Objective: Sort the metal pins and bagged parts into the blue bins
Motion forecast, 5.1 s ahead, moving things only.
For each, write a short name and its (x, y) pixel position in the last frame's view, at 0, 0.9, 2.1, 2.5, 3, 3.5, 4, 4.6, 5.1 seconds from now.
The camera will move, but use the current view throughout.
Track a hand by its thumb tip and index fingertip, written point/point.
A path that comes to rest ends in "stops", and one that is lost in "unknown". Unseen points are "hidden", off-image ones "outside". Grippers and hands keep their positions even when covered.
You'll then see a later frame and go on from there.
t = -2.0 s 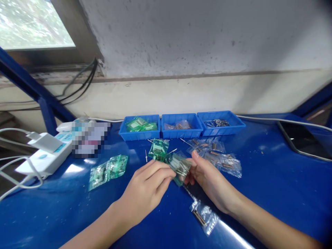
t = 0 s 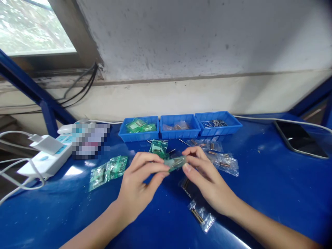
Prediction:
green bag of metal parts: (175, 164) (140, 112) hidden hidden hidden hidden hidden hidden hidden
green bag of metal parts: (99, 176) hidden hidden (149, 166) (176, 165) (172, 164) (175, 168) (174, 164) (174, 164)
green bag of metal parts: (117, 167) (117, 167) (171, 166) (173, 172) hidden hidden hidden hidden hidden
left hand: (162, 170)/(168, 171) (140, 124)/(141, 116) (170, 156)/(171, 137) (137, 162)/(141, 136) (171, 167)/(173, 159) (166, 159)/(165, 167) (168, 167)/(169, 168) (170, 164)/(171, 162) (173, 169)/(171, 169)
right hand: (181, 166)/(179, 172) (183, 171)/(183, 175) (181, 163)/(179, 153) (168, 189)/(167, 162) (184, 163)/(180, 168) (181, 162)/(180, 172) (184, 168)/(182, 167) (181, 162)/(183, 167) (181, 159)/(184, 169)

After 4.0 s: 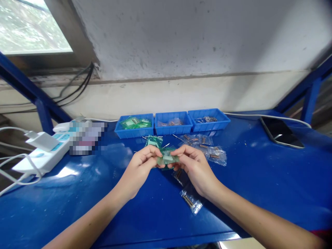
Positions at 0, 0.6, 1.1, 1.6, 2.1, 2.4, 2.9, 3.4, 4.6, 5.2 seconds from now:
left hand: (161, 158)/(162, 158) (162, 155)/(163, 153) (166, 159)/(164, 160) (166, 157)/(165, 158) (160, 153)/(160, 157) (158, 151)/(157, 159) (160, 154)/(158, 163) (159, 152)/(158, 161) (164, 160)/(164, 164) (158, 148)/(161, 162)
right hand: (175, 158)/(173, 156) (172, 151)/(174, 157) (172, 149)/(176, 159) (175, 148)/(177, 156) (173, 149)/(178, 159) (172, 151)/(176, 159) (169, 159)/(168, 160) (171, 156)/(171, 162) (172, 155)/(173, 153) (180, 163)/(172, 168)

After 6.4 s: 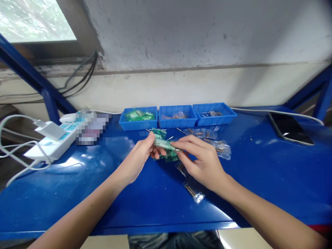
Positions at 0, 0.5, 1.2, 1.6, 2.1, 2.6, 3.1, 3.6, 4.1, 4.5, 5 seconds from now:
green bag of metal parts: (165, 145) (170, 147) (148, 123) hidden hidden hidden hidden hidden hidden hidden hidden
green bag of metal parts: (172, 156) (172, 156) (172, 156) (172, 156) (172, 156) (172, 156) (172, 156) (172, 156) (170, 146) (169, 144) (174, 134)
left hand: (152, 131)/(167, 149) (168, 153)/(177, 149) (143, 126)/(145, 123) (152, 131)/(151, 123) (109, 106)/(110, 103) (121, 107)/(120, 108) (141, 118)/(141, 116) (145, 125)/(143, 115) (164, 146)/(170, 137) (161, 146)/(167, 149) (164, 143)/(170, 148)
right hand: (179, 150)/(169, 147) (178, 140)/(180, 157) (177, 144)/(172, 141) (181, 139)/(176, 142) (173, 150)/(170, 152) (178, 147)/(174, 148) (175, 151)/(171, 152) (177, 146)/(174, 147) (178, 146)/(174, 144) (179, 138)/(172, 142) (184, 144)/(182, 144)

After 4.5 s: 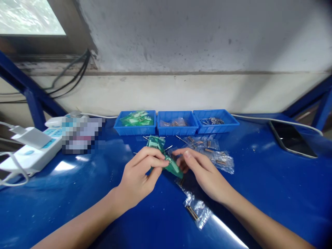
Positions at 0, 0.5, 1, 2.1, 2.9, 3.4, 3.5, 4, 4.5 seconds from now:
green bag of metal parts: (172, 165) (177, 153) (173, 155) (175, 95) (173, 90) (120, 89) (121, 99) (121, 107) (130, 117)
left hand: (161, 161)/(168, 167) (165, 158)/(171, 162) (163, 164)/(173, 169) (162, 98)/(165, 85) (158, 103)/(174, 97) (120, 93)/(120, 85) (118, 100)/(120, 98) (118, 109)/(117, 109) (127, 114)/(126, 117)
right hand: (182, 153)/(173, 156) (187, 159)/(185, 160) (182, 156)/(172, 163) (179, 90)/(177, 97) (176, 88)/(171, 97) (176, 88)/(172, 90) (176, 87)/(173, 91) (173, 90)/(168, 93) (164, 94)/(160, 98)

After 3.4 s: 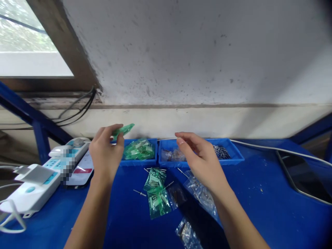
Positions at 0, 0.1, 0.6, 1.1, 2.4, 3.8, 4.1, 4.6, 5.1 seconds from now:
green bag of metal parts: (123, 131) (123, 135) (123, 141) (132, 148) hidden hidden hidden hidden hidden
green bag of metal parts: (159, 203) (159, 203) (159, 203) (159, 203) (164, 191) (175, 198) (171, 210) (175, 203) (178, 195)
left hand: (123, 134)/(123, 125) (121, 136)/(123, 133) (120, 144)/(119, 143) (129, 146)/(128, 147) (155, 182)/(156, 191) (165, 203)/(174, 217) (165, 196)/(165, 190) (167, 204)/(173, 204) (164, 198)/(162, 183)
right hand: (178, 141)/(174, 137) (179, 140)/(175, 138) (175, 143)/(170, 141) (167, 151)/(162, 149) (174, 196)/(169, 191) (186, 201)/(186, 195) (184, 208)/(177, 207) (197, 194)/(185, 186) (186, 196)/(183, 189)

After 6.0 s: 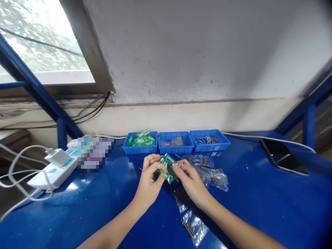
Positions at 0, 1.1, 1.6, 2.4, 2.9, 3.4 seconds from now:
green bag of metal parts: (168, 168) (165, 168) (169, 163) (165, 157) (166, 167) (119, 132)
left hand: (165, 171)/(166, 175) (158, 162)/(167, 167) (163, 167)/(169, 164) (161, 163)/(161, 161) (163, 166)/(170, 165) (122, 127)/(117, 131)
right hand: (173, 165)/(174, 177) (178, 171)/(167, 163) (179, 159)/(177, 169) (171, 170)/(166, 164) (178, 172)/(166, 161) (169, 182)/(164, 162)

